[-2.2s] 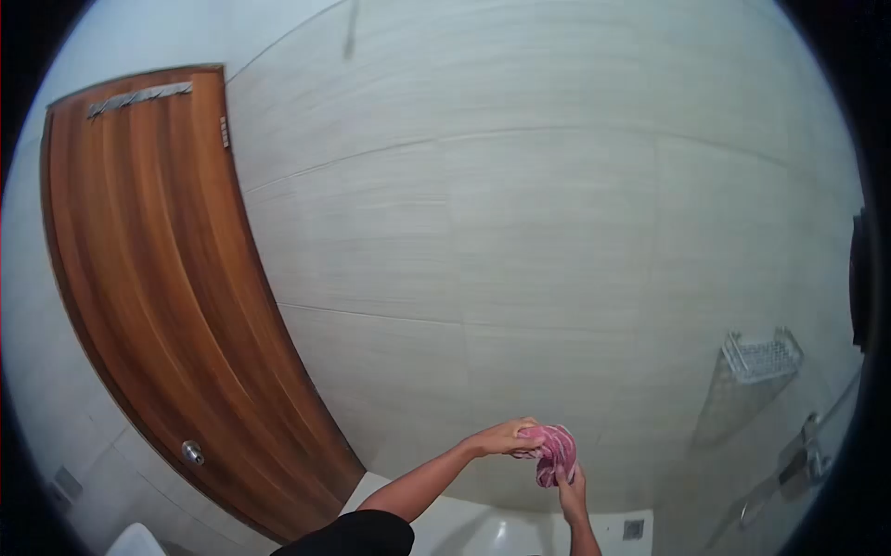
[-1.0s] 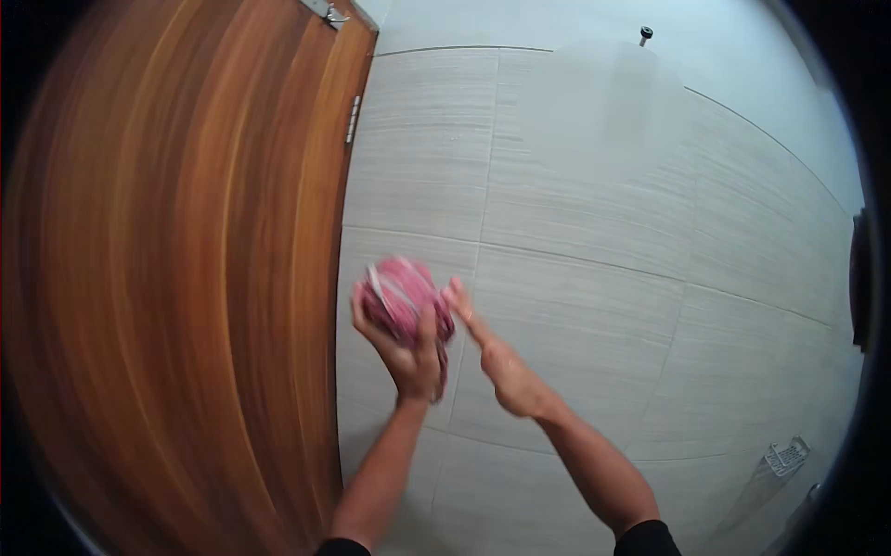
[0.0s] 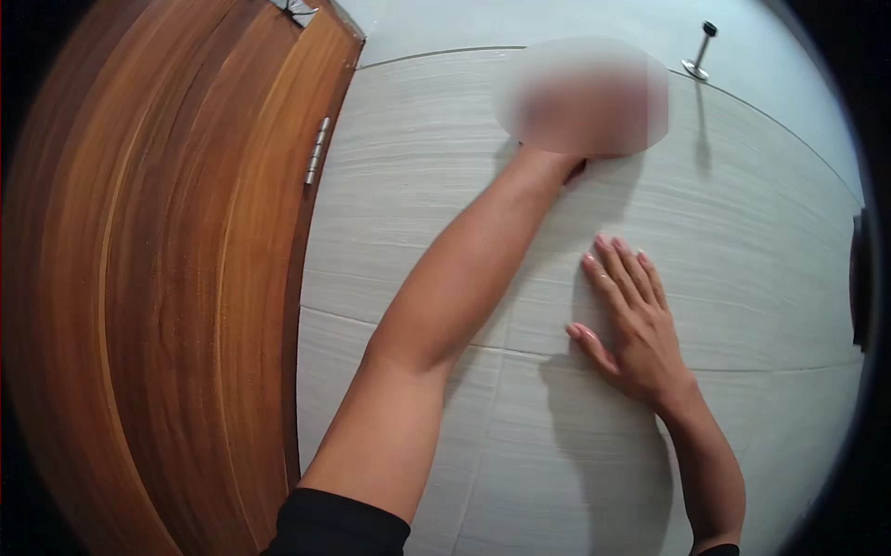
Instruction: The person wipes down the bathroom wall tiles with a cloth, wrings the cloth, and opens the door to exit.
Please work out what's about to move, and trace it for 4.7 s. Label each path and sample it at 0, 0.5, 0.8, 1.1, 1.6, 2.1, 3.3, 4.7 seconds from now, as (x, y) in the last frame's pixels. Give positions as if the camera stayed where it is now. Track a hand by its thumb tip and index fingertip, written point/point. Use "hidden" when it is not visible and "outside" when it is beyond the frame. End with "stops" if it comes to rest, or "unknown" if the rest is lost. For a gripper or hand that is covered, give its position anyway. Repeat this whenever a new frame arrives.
pink striped cloth: (592, 108) (374, 86) (365, 114) (367, 104) (521, 112) (440, 129) (450, 174) (678, 168)
left hand: (641, 126)/(627, 84) (391, 60)/(390, 45) (388, 86)/(381, 69) (391, 88)/(358, 65) (563, 122)/(540, 72) (488, 137)/(446, 83) (497, 174)/(450, 119) (710, 196)/(694, 132)

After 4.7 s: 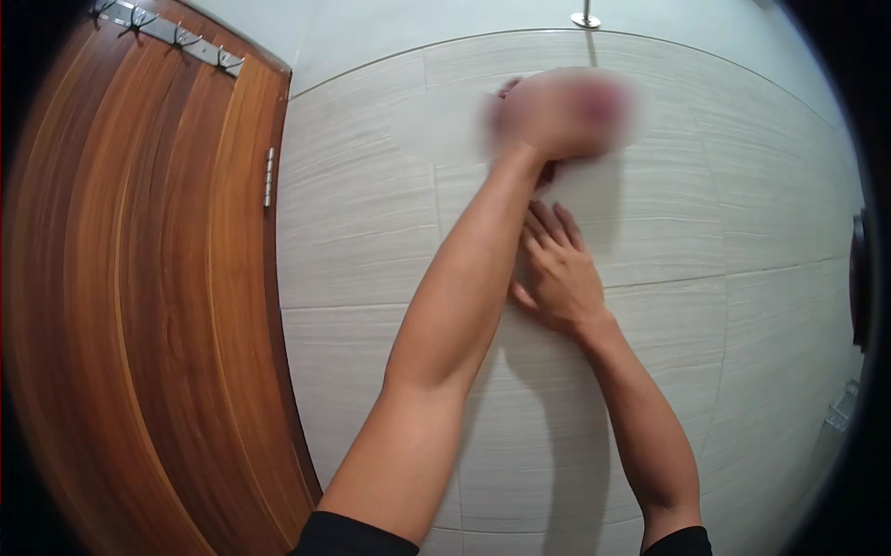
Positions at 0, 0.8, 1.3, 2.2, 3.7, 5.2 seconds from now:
pink striped cloth: (571, 114) (419, 158) (324, 187) (332, 210) (492, 249) (588, 145)
left hand: (607, 130)/(581, 79) (461, 155)/(420, 111) (349, 174)/(307, 149) (354, 186)/(308, 176) (515, 271)/(499, 203) (622, 142)/(582, 96)
right hand: (509, 270)/(510, 217) (504, 260)/(504, 214) (499, 265)/(501, 218) (510, 254)/(504, 214) (604, 219)/(604, 195) (672, 288)/(685, 258)

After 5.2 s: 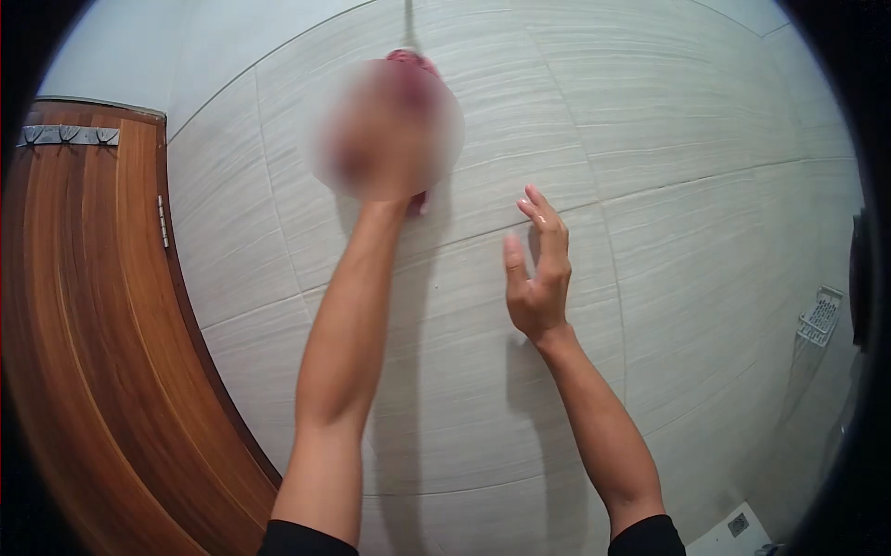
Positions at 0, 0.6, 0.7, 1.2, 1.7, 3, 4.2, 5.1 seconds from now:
pink striped cloth: (397, 111) (371, 208) (414, 205) (574, 229) (409, 237) (276, 376) (205, 319) (233, 382)
left hand: (435, 95)/(382, 65) (420, 209)/(377, 162) (459, 202)/(418, 151) (604, 256)/(602, 192) (447, 263)/(416, 193) (310, 375)/(254, 348) (219, 310)/(182, 297) (250, 368)/(210, 360)
right hand: (511, 235)/(523, 200) (675, 374)/(649, 391) (620, 407)/(597, 439) (513, 481)/(519, 466) (477, 492)/(485, 469) (381, 498)/(386, 463) (384, 488)/(405, 448) (388, 492)/(408, 449)

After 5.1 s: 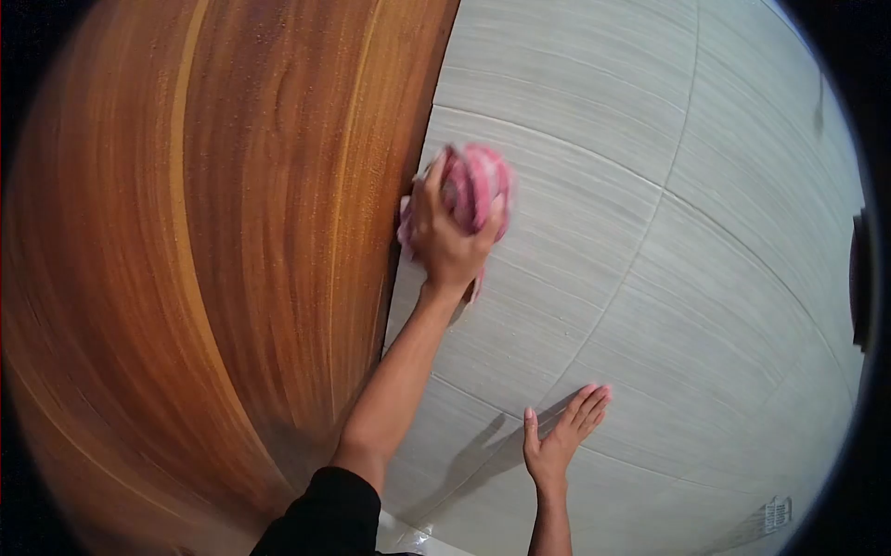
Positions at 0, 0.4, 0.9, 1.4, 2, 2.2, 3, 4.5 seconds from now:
pink striped cloth: (464, 199) (503, 274) (565, 286) (623, 248) (629, 316) (563, 334) (540, 347) (448, 271)
left hand: (503, 198)/(446, 151) (523, 291)/(493, 244) (580, 304)/(565, 256) (640, 274)/(635, 212) (626, 327)/(629, 283) (576, 350)/(575, 313) (559, 361)/(553, 329) (473, 279)/(426, 242)
right hand: (530, 412)/(594, 385) (529, 407)/(595, 384) (527, 410)/(592, 385) (528, 414)/(589, 386) (542, 429)/(589, 396) (550, 450)/(568, 427) (757, 446)/(777, 391) unknown

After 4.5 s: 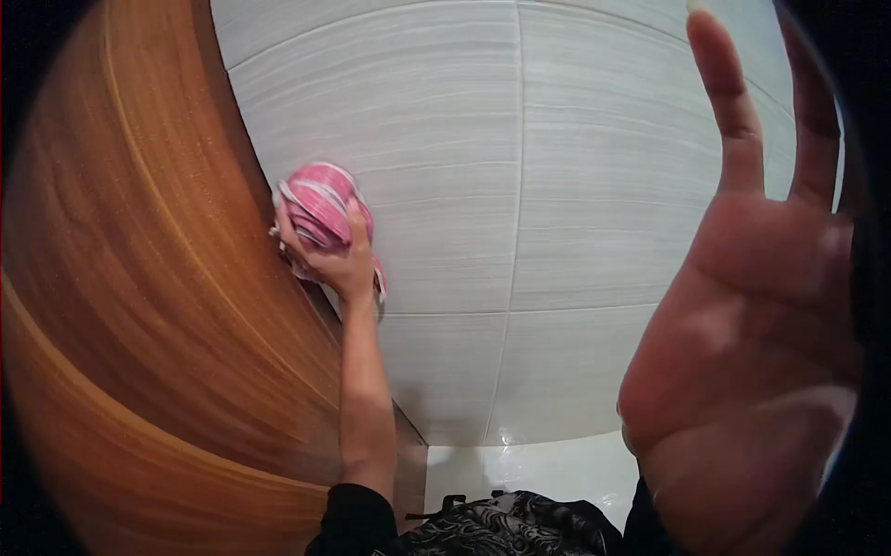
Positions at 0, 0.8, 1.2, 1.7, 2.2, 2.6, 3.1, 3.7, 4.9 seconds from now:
pink striped cloth: (322, 211) (330, 248) (352, 276) (466, 288) (500, 282) (442, 306) (414, 337) (366, 340) (370, 329)
left hand: (353, 203)/(281, 198) (374, 239)/(298, 241) (393, 265)/(322, 265) (505, 311)/(487, 280) (531, 279)/(491, 266) (454, 280)/(409, 314) (407, 318)/(402, 348) (365, 317)/(356, 347) (395, 311)/(342, 320)

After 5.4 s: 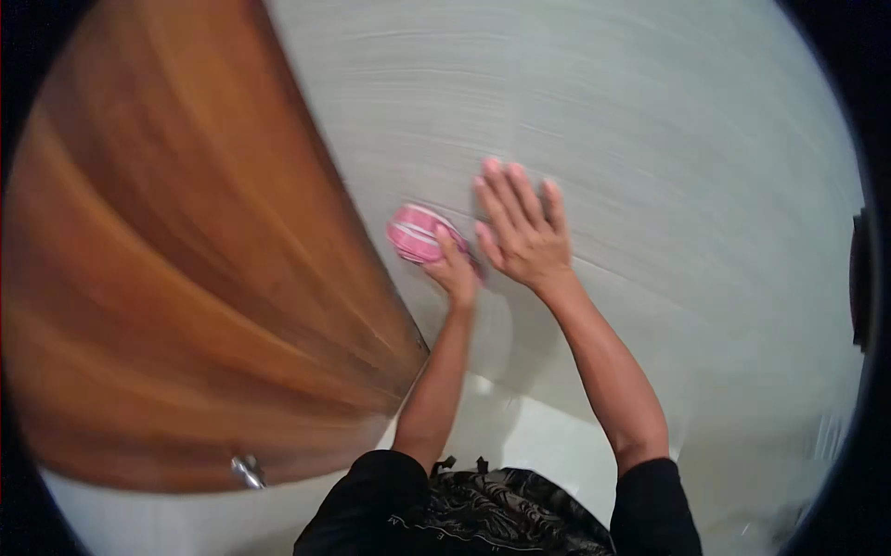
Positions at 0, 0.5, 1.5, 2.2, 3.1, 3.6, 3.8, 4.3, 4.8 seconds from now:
pink striped cloth: (425, 236) (462, 239) (361, 199) (383, 233) (401, 283) (395, 280) (423, 276) (425, 273) (394, 249)
left hand: (442, 226)/(417, 225) (486, 232)/(435, 231) (393, 195)/(344, 183) (410, 236)/(370, 229) (416, 276)/(383, 275) (411, 274)/(379, 273) (443, 270)/(407, 271) (445, 266)/(407, 267) (406, 237)/(368, 242)
right hand: (485, 222)/(484, 178) (479, 225)/(475, 186) (473, 216)/(476, 179) (493, 235)/(481, 215) unknown

